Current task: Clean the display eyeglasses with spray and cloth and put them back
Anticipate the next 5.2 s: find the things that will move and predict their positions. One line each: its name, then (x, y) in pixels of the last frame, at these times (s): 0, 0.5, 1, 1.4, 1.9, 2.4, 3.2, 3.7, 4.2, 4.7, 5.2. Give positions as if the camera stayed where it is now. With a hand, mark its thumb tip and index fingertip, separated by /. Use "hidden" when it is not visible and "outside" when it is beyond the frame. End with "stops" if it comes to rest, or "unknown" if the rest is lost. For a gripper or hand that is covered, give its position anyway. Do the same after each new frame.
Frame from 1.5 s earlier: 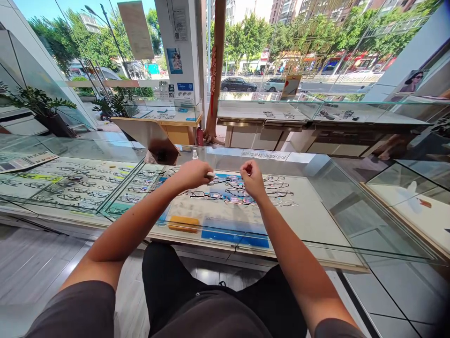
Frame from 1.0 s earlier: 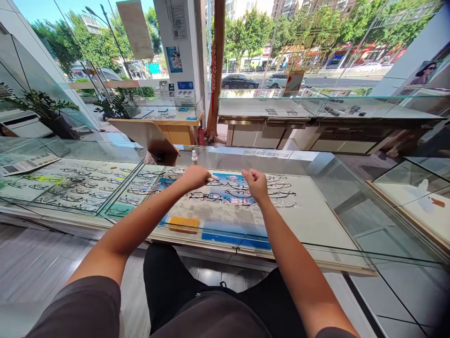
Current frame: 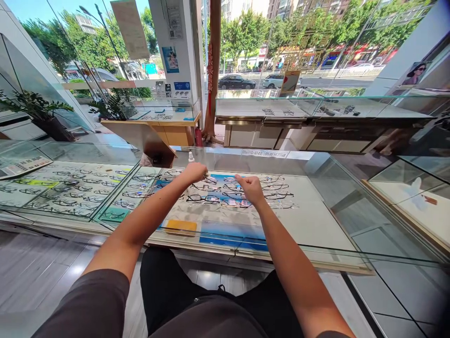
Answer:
thin dark-framed eyeglasses: (219, 178) (216, 157) (226, 166) (225, 165) (230, 167) (220, 162) (228, 164) (235, 162) (236, 162) (236, 162) (235, 165)
beige cleaning cloth: (204, 175) (202, 165) (214, 155) (211, 158) (214, 165) (210, 155) (210, 162) (178, 179) (171, 176) stops
small white spray bottle: (191, 158) (191, 158) (191, 158) (191, 158) (191, 158) (191, 158) (191, 158) (191, 158) (191, 158) (190, 155) (203, 158)
left hand: (203, 179)/(204, 178) (218, 155)/(211, 159) (227, 165)/(222, 170) (226, 166)/(224, 169) (231, 169)/(228, 174) (220, 161)/(218, 164) (226, 166)/(225, 170) (186, 161)/(186, 162) (192, 165)/(183, 158) (194, 161)/(193, 160) (203, 156)/(210, 166)
right hand: (234, 174)/(250, 187) (231, 160)/(238, 172) (228, 167)/(230, 172) (237, 165)/(238, 169) (235, 166)/(250, 153) (245, 173)/(245, 156) (223, 175)/(223, 168) (229, 170)/(228, 167) (230, 170)/(229, 168) (230, 169)/(229, 170) (230, 168)/(229, 174)

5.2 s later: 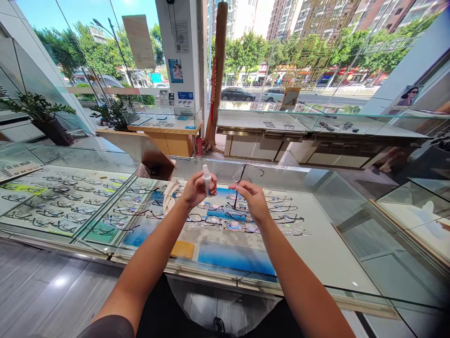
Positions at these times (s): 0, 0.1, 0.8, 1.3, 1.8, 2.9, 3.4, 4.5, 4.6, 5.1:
thin dark-framed eyeglasses: (240, 183) (238, 185) (226, 197) (236, 187) (241, 183) stops
beige cleaning cloth: (171, 194) (171, 194) (171, 194) (171, 194) (171, 194) (169, 195) (171, 200) (244, 215) stops
small white spray bottle: (207, 180) (208, 183) (207, 189) (216, 196) (203, 174) (201, 180) stops
left hand: (206, 171)/(212, 182) (203, 166)/(211, 188) (216, 177)/(208, 195) (227, 189)/(212, 202) (204, 179)/(205, 177) (186, 182)/(188, 173) (172, 174)/(172, 175) (230, 186)/(236, 191) (231, 187)/(237, 190) (237, 198)/(238, 197)
right hand: (235, 186)/(233, 192) (234, 187)/(232, 192) (223, 197)/(220, 203) (233, 187)/(228, 191) (239, 183)/(236, 187) (239, 183)/(235, 186) (240, 184)/(237, 188) (239, 183)/(233, 185) (238, 183)/(231, 185) (240, 182)/(236, 184)

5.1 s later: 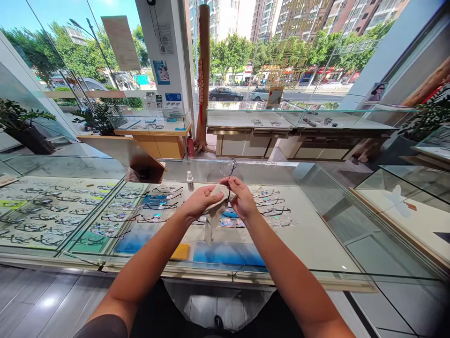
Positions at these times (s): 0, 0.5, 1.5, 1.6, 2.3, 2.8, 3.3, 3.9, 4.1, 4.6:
thin dark-framed eyeglasses: (229, 182) (228, 181) (224, 181) (225, 181) (227, 181) (226, 181) (223, 181) (218, 189) (215, 189) (214, 188)
beige cleaning cloth: (215, 207) (217, 209) (216, 203) (217, 205) (213, 204) (211, 210) (211, 203) (202, 198) stops
left hand: (226, 195)/(228, 194) (230, 195)/(229, 195) (225, 188)/(227, 187) (225, 188)/(226, 185) (227, 193)/(227, 186) (222, 187)/(226, 186) (216, 180)/(220, 187) (200, 170)/(208, 179) (200, 170)/(210, 179) (213, 182)/(213, 182)
right hand: (229, 179)/(225, 182) (228, 180)/(226, 184) (223, 183)/(217, 184) (223, 183)/(217, 184) (227, 180)/(226, 185) (226, 181)/(226, 185) (223, 183)/(221, 183) (216, 193)/(219, 197) (214, 194)/(216, 199) (216, 190)/(219, 194)

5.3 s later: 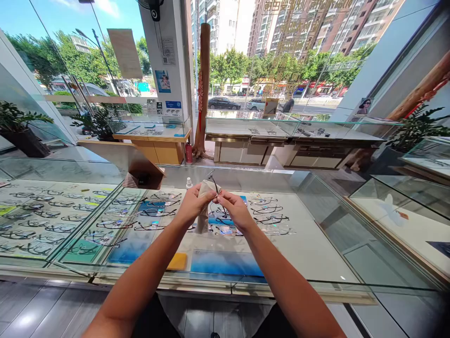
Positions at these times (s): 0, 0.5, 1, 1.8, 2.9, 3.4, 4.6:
thin dark-framed eyeglasses: (215, 194) (212, 200) (216, 198) (216, 197) (224, 190) (230, 181) (226, 148)
beige cleaning cloth: (205, 203) (202, 210) (205, 205) (205, 205) (198, 189) hidden (182, 153)
left hand: (219, 194)/(216, 191) (210, 185)/(209, 197) (219, 196)/(211, 194) (220, 196)/(213, 194) (216, 195)/(208, 176) (227, 193)/(220, 162) (214, 161)/(195, 135)
right hand: (217, 197)/(214, 203) (212, 203)/(210, 212) (217, 199)/(215, 209) (218, 198)/(216, 208) (229, 192)/(228, 200) (234, 182)/(239, 195) (242, 161)/(255, 139)

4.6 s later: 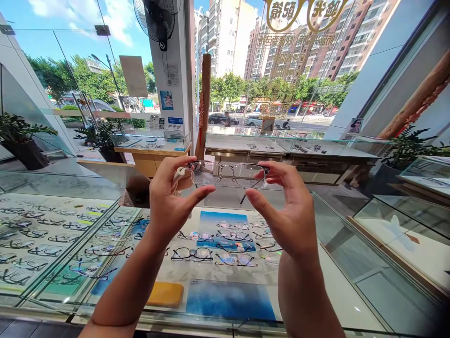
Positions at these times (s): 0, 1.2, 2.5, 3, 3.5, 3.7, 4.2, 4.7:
left hand: (215, 187)/(196, 160) (216, 186)/(191, 158) (213, 180)/(192, 155) (215, 183)/(188, 156) (213, 180)/(187, 149) (212, 178)/(188, 147) (215, 181)/(186, 155) (215, 177)/(190, 150)
right hand: (244, 188)/(257, 166) (242, 191)/(255, 166) (242, 184)/(260, 163) (240, 183)/(252, 162) (241, 182)/(260, 158) (242, 182)/(261, 159) (258, 170)/(255, 158) (266, 171)/(263, 163)

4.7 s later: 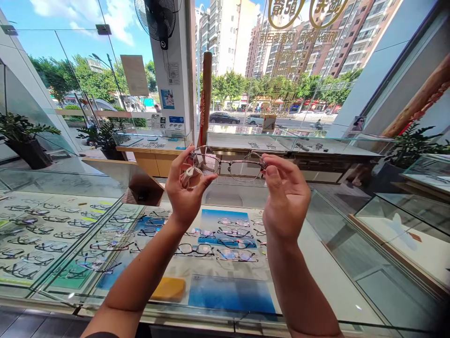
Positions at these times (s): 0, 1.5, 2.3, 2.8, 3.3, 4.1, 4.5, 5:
beige cleaning cloth: (191, 176) (196, 184) (192, 177) (192, 174) (198, 181) (196, 181) (195, 186) (191, 177)
left hand: (217, 174)/(192, 147) (224, 183)/(195, 157) (216, 173)/(195, 149) (217, 172)/(203, 155) (222, 177)/(200, 157) (220, 178)/(195, 151) (222, 182)/(194, 155) (214, 176)/(188, 147)
right hand: (266, 167)/(263, 160) (264, 161)/(260, 159) (258, 163)/(256, 162) (260, 165)/(258, 163) (261, 160)/(258, 158) (267, 165)/(263, 162) (260, 161)/(254, 159) (260, 166)/(254, 162)

